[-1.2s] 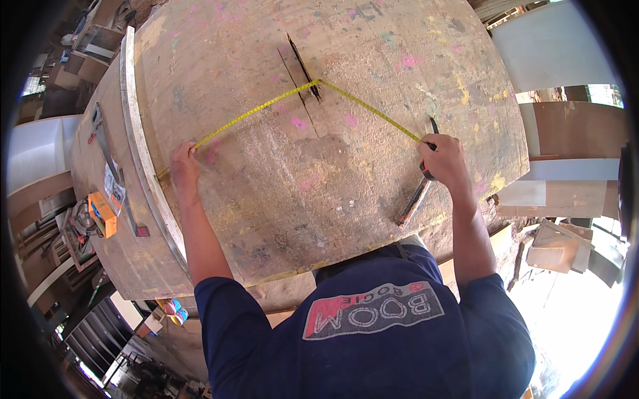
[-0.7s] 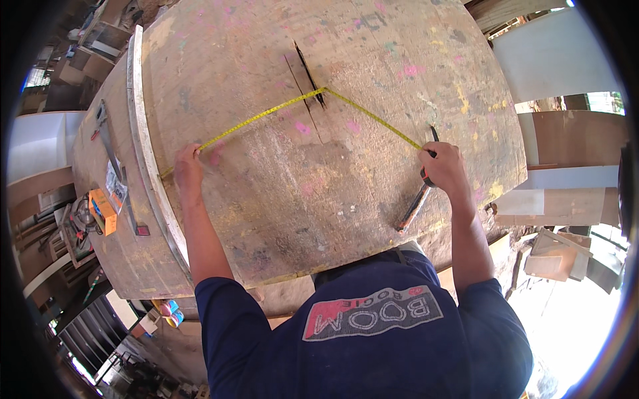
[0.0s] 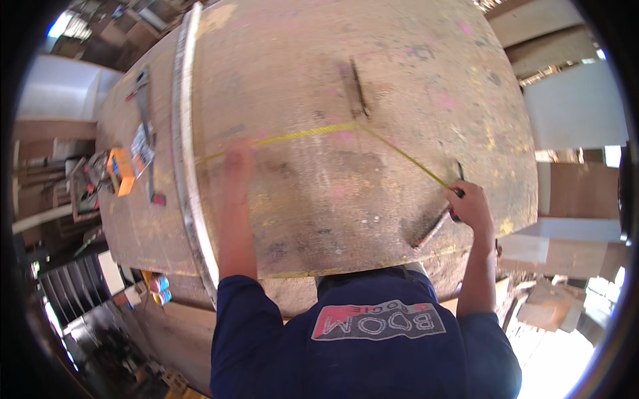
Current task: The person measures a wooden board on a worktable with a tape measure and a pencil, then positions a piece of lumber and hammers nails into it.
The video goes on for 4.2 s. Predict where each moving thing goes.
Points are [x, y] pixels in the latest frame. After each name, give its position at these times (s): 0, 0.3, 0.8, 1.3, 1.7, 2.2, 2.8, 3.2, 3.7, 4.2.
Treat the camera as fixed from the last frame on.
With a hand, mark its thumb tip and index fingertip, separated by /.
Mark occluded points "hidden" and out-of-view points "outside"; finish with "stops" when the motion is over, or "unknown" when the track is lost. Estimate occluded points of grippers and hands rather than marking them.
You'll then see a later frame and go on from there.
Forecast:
red and black tape measure: [456, 202] [414, 218] [260, 248] [166, 237] [160, 242] stops
dark-handled hammer: [438, 224] [438, 224] [438, 224] [438, 224] [438, 224] [437, 218] [193, 311] [188, 300] [189, 295] [185, 303]
left hand: [250, 150]/[252, 145] [321, 198]/[324, 192] [279, 248]/[273, 229] [165, 233]/[162, 236] [212, 263]/[192, 256] [227, 261]/[205, 253] [226, 255]/[201, 247] stops
right hand: [447, 191]/[450, 192] [398, 218]/[408, 208] [259, 227]/[262, 220] [378, 188]/[386, 174] [428, 200]/[438, 190] [446, 211]/[459, 204] [236, 283]/[234, 269] [229, 272]/[224, 257] [233, 270]/[227, 257] [226, 272]/[218, 260]

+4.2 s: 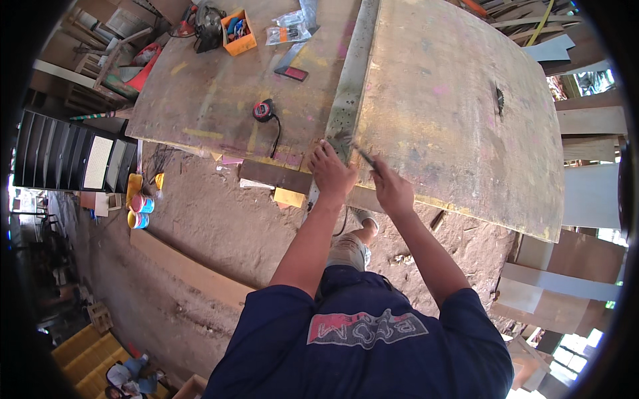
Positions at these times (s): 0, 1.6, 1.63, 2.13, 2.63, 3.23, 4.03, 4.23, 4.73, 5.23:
dark-handled hammer: [366, 158] [437, 76] [439, 69] [401, 8] outside outside outside [384, 0] [385, 1] [331, 22]
left hand: [349, 165]/[320, 141] [371, 85]/[348, 65] [372, 80]/[350, 62] [375, 66]/[356, 47] [377, 67]/[357, 47] [379, 70]/[356, 47] unknown
right hand: [372, 171]/[375, 152] [440, 102]/[443, 97] [440, 95]/[443, 91] [405, 24]/[407, 17] [392, 6]/outside [389, 2]/outside [386, 9]/outside [387, 14]/[384, 1] [386, 14]/[384, 2] [322, 51]/[322, 47]

